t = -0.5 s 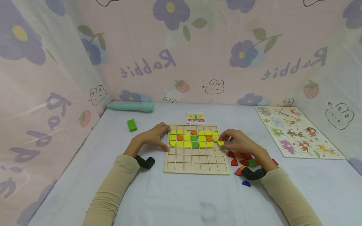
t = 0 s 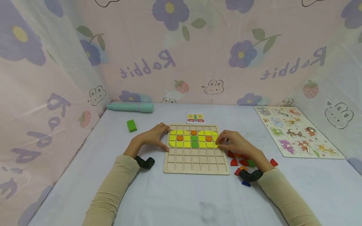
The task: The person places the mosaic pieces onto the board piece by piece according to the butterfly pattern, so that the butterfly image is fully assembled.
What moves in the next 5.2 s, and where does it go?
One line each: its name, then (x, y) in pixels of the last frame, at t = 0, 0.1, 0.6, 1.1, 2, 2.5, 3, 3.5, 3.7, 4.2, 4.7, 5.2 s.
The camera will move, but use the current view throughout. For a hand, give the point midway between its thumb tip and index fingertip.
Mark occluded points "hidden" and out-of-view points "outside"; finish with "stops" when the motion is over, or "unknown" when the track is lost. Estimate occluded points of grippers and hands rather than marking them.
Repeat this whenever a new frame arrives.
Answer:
red quarter-circle piece: (231, 154) (231, 154) (231, 154) (230, 153) (193, 148) (173, 151) stops
right hand: (219, 146) (219, 147) (232, 150) (230, 155) (194, 150) (173, 153) (171, 152) (172, 152) (182, 146) (225, 144) (246, 154) (239, 152)

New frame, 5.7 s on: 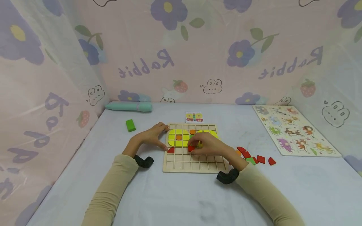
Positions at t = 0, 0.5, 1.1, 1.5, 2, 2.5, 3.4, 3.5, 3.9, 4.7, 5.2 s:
red square piece: (191, 148) (179, 149) stops
red square piece: (247, 154) (247, 154) (247, 154) (247, 154) (247, 154) (249, 149) (187, 150) stops
right hand: (192, 150) (179, 153) (201, 147) (236, 146) (247, 154) (250, 150) (188, 152) (188, 152) (191, 153) (248, 156) (251, 164)

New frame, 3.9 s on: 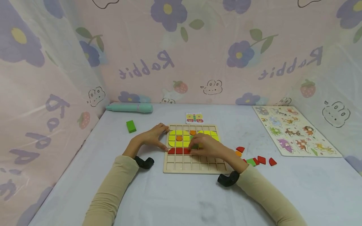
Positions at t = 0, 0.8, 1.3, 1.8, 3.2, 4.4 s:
green square piece: (251, 162) (251, 162) (251, 163) (232, 149) (195, 151) (195, 151)
right hand: (192, 153) (248, 157) (252, 165) (234, 152) (196, 155) (250, 156)

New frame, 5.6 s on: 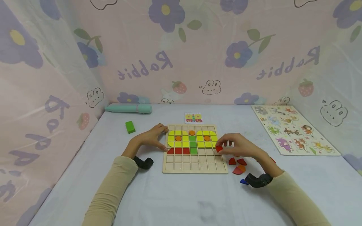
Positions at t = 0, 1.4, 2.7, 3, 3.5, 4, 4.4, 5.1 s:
red square piece: (219, 149) (201, 151) stops
red square piece: (260, 159) (260, 159) (260, 159) (260, 159) (232, 147) (210, 152) stops
right hand: (220, 151) (205, 152) (261, 161) (260, 160) (234, 149) (211, 154) stops

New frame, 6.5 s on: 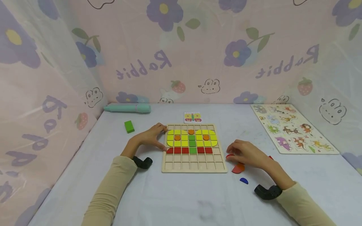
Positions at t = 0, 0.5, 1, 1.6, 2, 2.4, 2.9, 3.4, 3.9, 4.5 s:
red quarter-circle piece: (230, 156) (227, 153) (217, 149) stops
red quarter-circle piece: (241, 161) (241, 161) (241, 161) (241, 161) (241, 161) (240, 160) (232, 156) (218, 156) stops
right hand: (230, 159) (229, 157) (217, 152) (218, 150) (234, 151) (243, 161) (232, 159) (218, 159) (224, 153) (238, 152)

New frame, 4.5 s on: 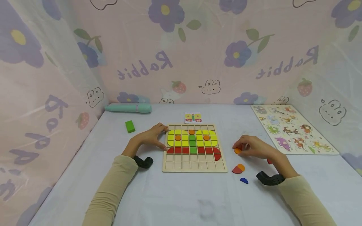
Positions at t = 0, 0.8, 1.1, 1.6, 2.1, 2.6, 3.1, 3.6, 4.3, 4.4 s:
orange round piece: (238, 151) (212, 155) (210, 156) (210, 157) (210, 157) (210, 157) (210, 157) hidden hidden hidden
red quarter-circle piece: (239, 146) (239, 146) (239, 146) (239, 146) (238, 146) (237, 145) (225, 148) (203, 156) stops
right hand: (238, 152) (212, 158) (212, 160) (214, 159) (242, 146) (237, 146) (226, 149) (203, 158) stops

